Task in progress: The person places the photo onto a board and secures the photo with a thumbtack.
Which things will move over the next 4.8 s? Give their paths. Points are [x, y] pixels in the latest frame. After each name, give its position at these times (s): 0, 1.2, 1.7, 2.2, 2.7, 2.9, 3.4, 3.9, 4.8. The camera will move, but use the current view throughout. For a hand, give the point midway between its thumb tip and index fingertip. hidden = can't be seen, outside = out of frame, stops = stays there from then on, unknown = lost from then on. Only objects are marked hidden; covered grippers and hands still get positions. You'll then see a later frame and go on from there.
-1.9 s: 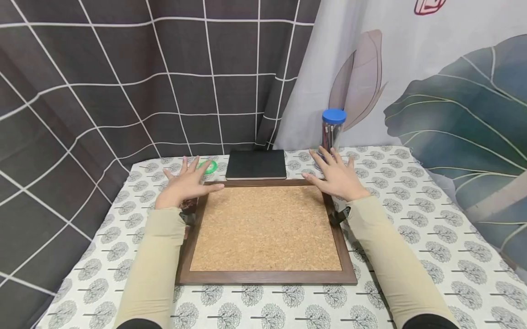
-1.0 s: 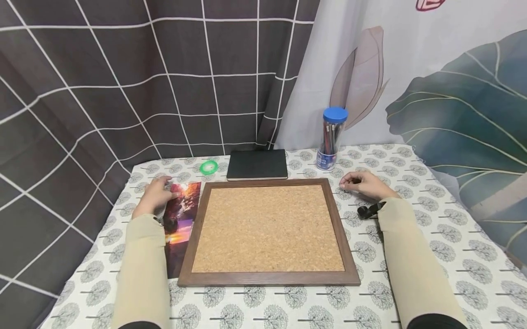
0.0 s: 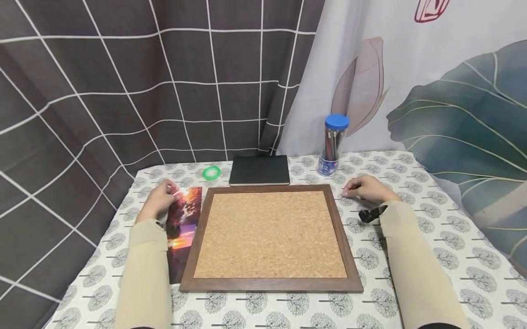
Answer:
red autumn stream photo: [185, 205] [232, 198] [237, 214] [235, 216] stops
small thumbtack: [343, 196] [257, 175] [233, 190] [235, 196] stops
left hand: [178, 193] [226, 176] [235, 195] [233, 198] stops
right hand: [349, 194] [260, 174] [236, 191] [238, 198] stops

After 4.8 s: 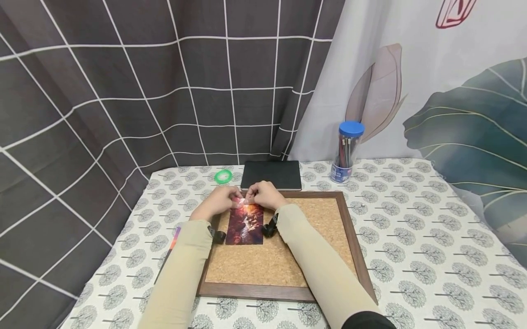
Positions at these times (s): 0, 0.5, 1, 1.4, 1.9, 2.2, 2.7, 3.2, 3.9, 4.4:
purple sunset photo: [172, 246] [172, 246] [172, 246] [172, 246] [172, 246] [172, 246] [172, 246] [172, 246] [172, 246] [183, 260]
left hand: [244, 203] [244, 204] [244, 203] [243, 203] [242, 203] [243, 203] [244, 204] [227, 197] [190, 225] [185, 238]
right hand: [249, 202] [250, 202] [250, 201] [250, 201] [251, 201] [251, 200] [256, 190] [311, 181] [361, 197] [363, 205]

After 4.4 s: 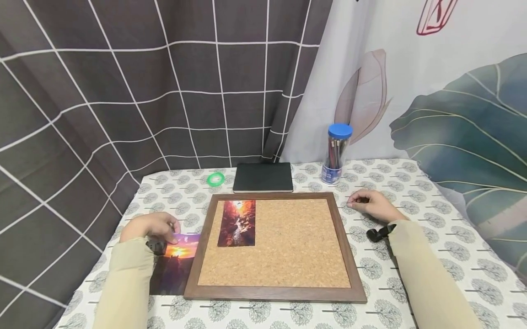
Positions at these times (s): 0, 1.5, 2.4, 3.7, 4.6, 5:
purple sunset photo: [175, 263] [257, 217] [279, 226] stops
small thumbtack: [348, 205] [310, 186] [274, 200] [276, 202] stops
left hand: [177, 241] [246, 193] [271, 205] stops
right hand: [353, 204] [315, 187] [278, 199] [279, 203] stops

